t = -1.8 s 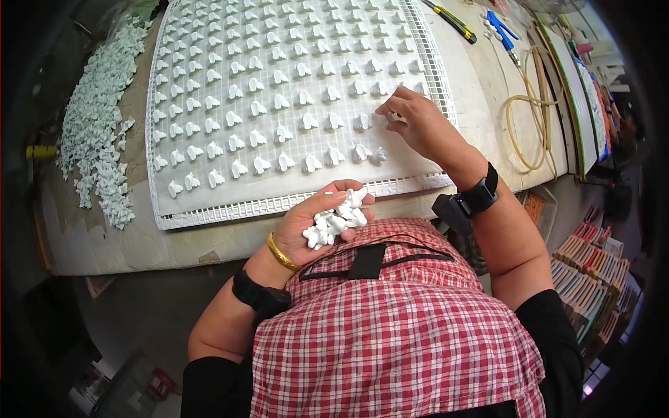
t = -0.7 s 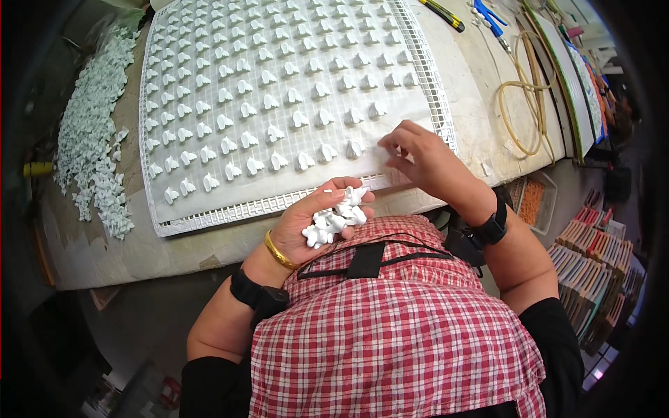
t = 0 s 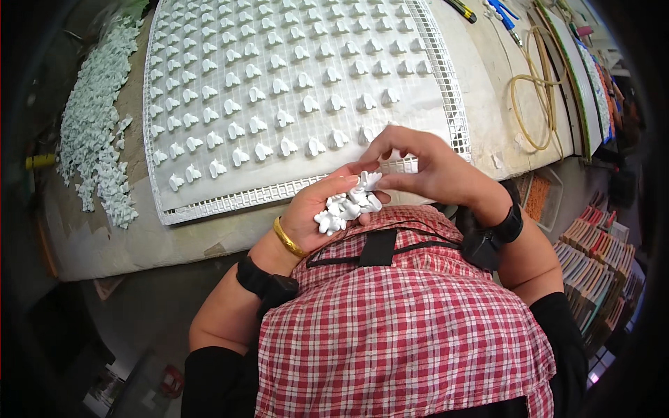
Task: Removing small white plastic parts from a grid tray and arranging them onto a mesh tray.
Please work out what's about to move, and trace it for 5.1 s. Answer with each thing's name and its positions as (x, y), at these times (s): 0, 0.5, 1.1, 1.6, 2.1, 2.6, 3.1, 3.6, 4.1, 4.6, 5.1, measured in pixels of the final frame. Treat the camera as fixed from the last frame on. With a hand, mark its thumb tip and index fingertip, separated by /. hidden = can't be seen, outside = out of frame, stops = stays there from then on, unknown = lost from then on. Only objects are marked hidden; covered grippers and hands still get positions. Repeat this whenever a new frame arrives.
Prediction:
handful of small white plastic parts: (348, 205) (351, 211) (348, 217) (344, 218) (348, 211) (348, 213) (342, 216) (347, 210) (349, 209) (345, 219) (351, 214)
small white plastic part: (387, 132) (369, 142) stops
small white plastic part: (369, 181) (371, 180) (376, 193) (384, 153) (390, 108) (388, 102) stops
small white plastic part: hidden hidden hidden hidden (374, 184) (371, 178) (372, 189) (415, 103) stops
left hand: (352, 176)/(377, 168) (361, 179)/(379, 167) (366, 191)/(373, 177) (361, 189)/(374, 177) (356, 183)/(376, 174) (362, 178)/(376, 172) (361, 188)/(368, 176) (348, 174)/(370, 174) (352, 174)/(376, 169) (358, 176)/(381, 177) (361, 174)/(377, 172)
right hand: (382, 185)/(371, 164) (380, 189)/(368, 172) (386, 200)/(382, 186) (394, 163)/(391, 142) (393, 117)/(394, 103) (380, 185)/(373, 171) (376, 204)/(374, 186) (417, 113)/(418, 98) (400, 144)/(393, 123) (364, 201)/(350, 182) (379, 167)/(371, 152)

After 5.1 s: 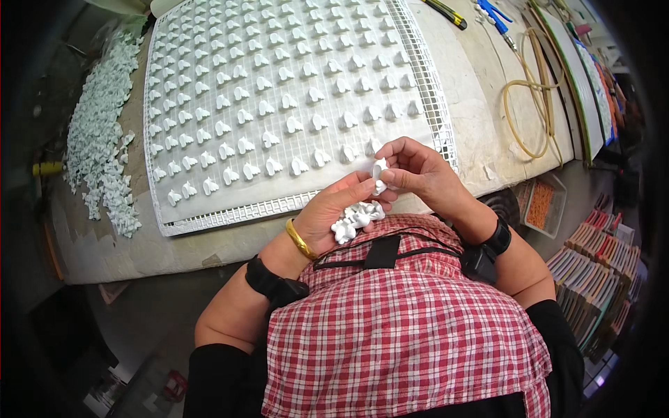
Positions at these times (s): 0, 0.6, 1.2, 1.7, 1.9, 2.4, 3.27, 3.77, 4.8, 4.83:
white mesh tray with rows of parts: (286, 89) (286, 89) (286, 89) (286, 89) (286, 89) (286, 89) (286, 89) (282, 63) (299, 41) (298, 43)
handful of small white plastic parts: (356, 219) (356, 222) (344, 224) (359, 221) (325, 211) (165, 205) hidden hidden hidden hidden
small white plastic part: (379, 169) (395, 161) (400, 137) (412, 148) (412, 148) (412, 148) (412, 148) (412, 148) hidden hidden
left hand: (368, 180)/(382, 179) (372, 191)/(381, 187) (347, 185)/(368, 183) (350, 184)/(374, 178) (309, 176)/(334, 164) (146, 196)/(154, 181) (114, 182)/(126, 173) (157, 155)/(180, 149) (164, 130)/(184, 132) (163, 130)/(183, 132)
right hand: (384, 174)/(377, 159) (394, 174)/(389, 160) (404, 148)/(401, 132) (442, 153)/(436, 138) (446, 146)/(439, 132) (450, 126)/(459, 112) (472, 123)/(468, 125) (437, 98)/(428, 112) (430, 121)/(417, 128) (428, 123)/(416, 132)

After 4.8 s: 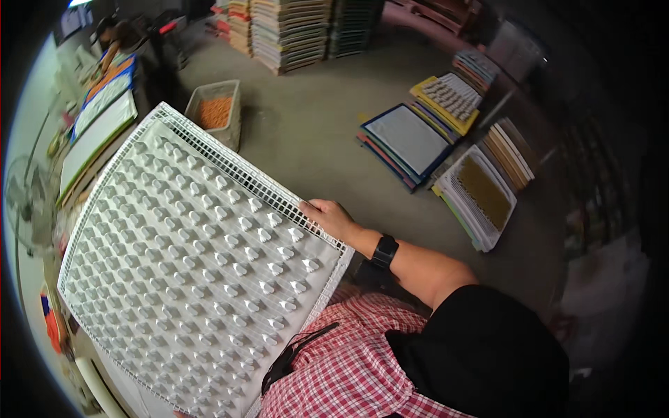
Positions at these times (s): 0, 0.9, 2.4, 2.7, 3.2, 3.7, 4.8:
white mesh tray with rows of parts: (186, 263) (177, 300) (177, 273) (168, 269) (174, 292) (179, 290) (193, 283)
left hand: (185, 386)/(196, 374) outside/(178, 407) (178, 416)/(194, 416) outside/(197, 417) outside/(178, 406) outside/(178, 409) outside/(186, 410)
right hand: (299, 204)/(302, 215) (298, 221)/(299, 221) (302, 218)/(311, 222) (296, 214)/(302, 216) (302, 222)/(303, 223) stops

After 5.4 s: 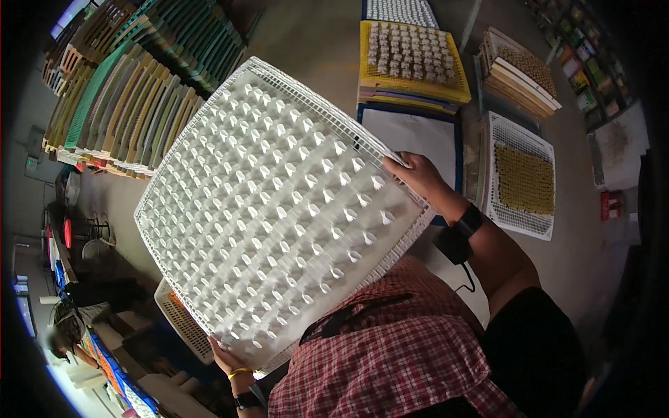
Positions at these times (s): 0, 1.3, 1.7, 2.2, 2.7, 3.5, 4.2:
white mesh tray with rows of parts: (270, 209) (497, 156) (556, 217) (595, 177) (588, 237) (590, 146) (597, 151)
left hand: (208, 338)/(218, 329) (302, 355)/(314, 335) (407, 379)/(410, 362) (570, 242)/(568, 248) (547, 317)/(539, 315) (589, 184)/(583, 192) (589, 190)/(582, 199)
right hand: (385, 161)/(391, 168) (540, 138)/(528, 149) (572, 185)/(564, 189) (594, 170)/(587, 173) (594, 209)/(589, 212) (589, 153)/(584, 157) (593, 158)/(591, 164)

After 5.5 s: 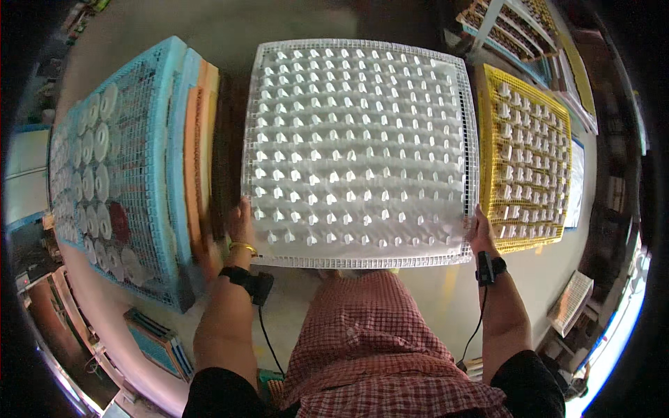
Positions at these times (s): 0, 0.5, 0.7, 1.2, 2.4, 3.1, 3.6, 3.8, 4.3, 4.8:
white mesh tray with rows of parts: (361, 152) (363, 140) (361, 140) (376, 139) (223, 51) stops
left hand: (245, 199)/(247, 211) (230, 220)/(237, 225) (203, 232)/(216, 234) (213, 232)/(217, 240) (327, 236)/(329, 229) (393, 223)/(386, 221) (327, 201)/(323, 197) (340, 176)/(337, 176) (322, 185)/(318, 184) (311, 156)/(310, 158)
right hand: (479, 205)/(469, 219) (464, 222)/(452, 226) (460, 228)/(452, 235) (458, 236)/(448, 243) (397, 338)/(391, 341) (400, 355)/(393, 358) (428, 294)/(424, 293) (392, 312)/(387, 314) (397, 325)/(389, 327) (449, 282)/(447, 278)

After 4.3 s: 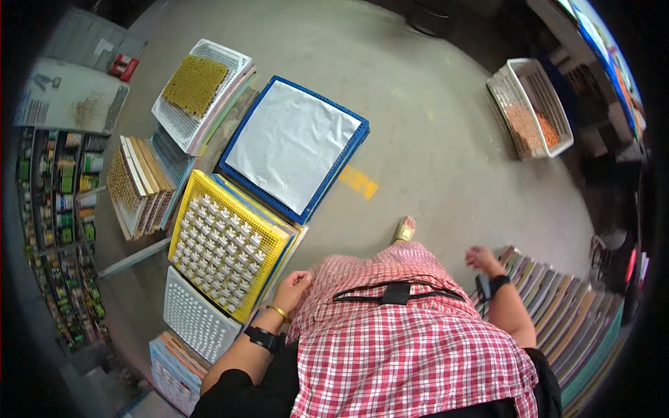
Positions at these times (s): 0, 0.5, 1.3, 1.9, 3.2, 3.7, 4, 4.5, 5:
blue mesh tray with white liner: (293, 144) (293, 144) (293, 144) (293, 144) (270, 165) (259, 168) (243, 167) (179, 76) hidden
left hand: (309, 276)/(311, 275) (286, 277)/(289, 275) (248, 298)/(258, 294) (281, 235)/(288, 231) (311, 202)/(315, 201) (297, 210)/(306, 205) (291, 218)/(299, 213) (239, 204)/(250, 200) outside/(191, 3)
right hand: (466, 249)/(465, 255) (441, 201)/(439, 199) (385, 150)/(389, 152) (380, 84)/(383, 84) (300, 107)/(304, 103) (281, 107)/(293, 108) (271, 104)/(280, 108) (270, 18)/(284, 17) unknown

